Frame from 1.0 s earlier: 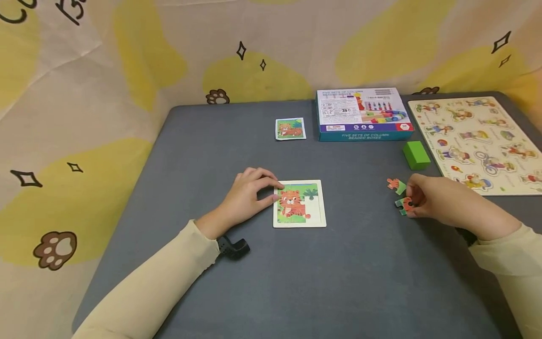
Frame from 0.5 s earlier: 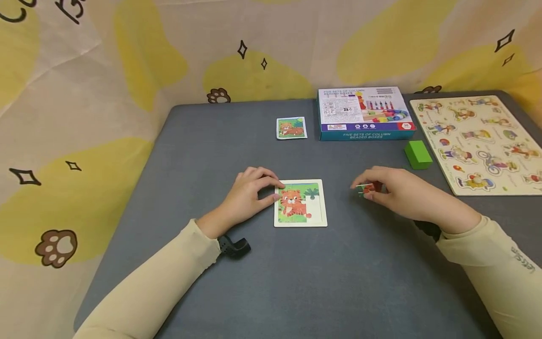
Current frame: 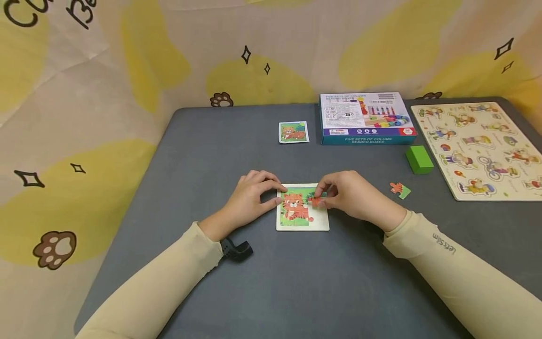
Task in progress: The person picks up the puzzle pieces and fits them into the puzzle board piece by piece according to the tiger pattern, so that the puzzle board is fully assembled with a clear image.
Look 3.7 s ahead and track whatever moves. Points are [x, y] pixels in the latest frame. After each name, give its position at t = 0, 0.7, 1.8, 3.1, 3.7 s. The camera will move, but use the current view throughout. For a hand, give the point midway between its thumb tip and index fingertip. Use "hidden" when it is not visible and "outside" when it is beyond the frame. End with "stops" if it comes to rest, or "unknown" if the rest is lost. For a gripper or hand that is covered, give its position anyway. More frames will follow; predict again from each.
orange and light green puzzle piece: [400, 190] [400, 190] [398, 189] [328, 211] [316, 216]
right hand: [315, 203] [306, 205] [386, 194] [325, 210] [309, 215]

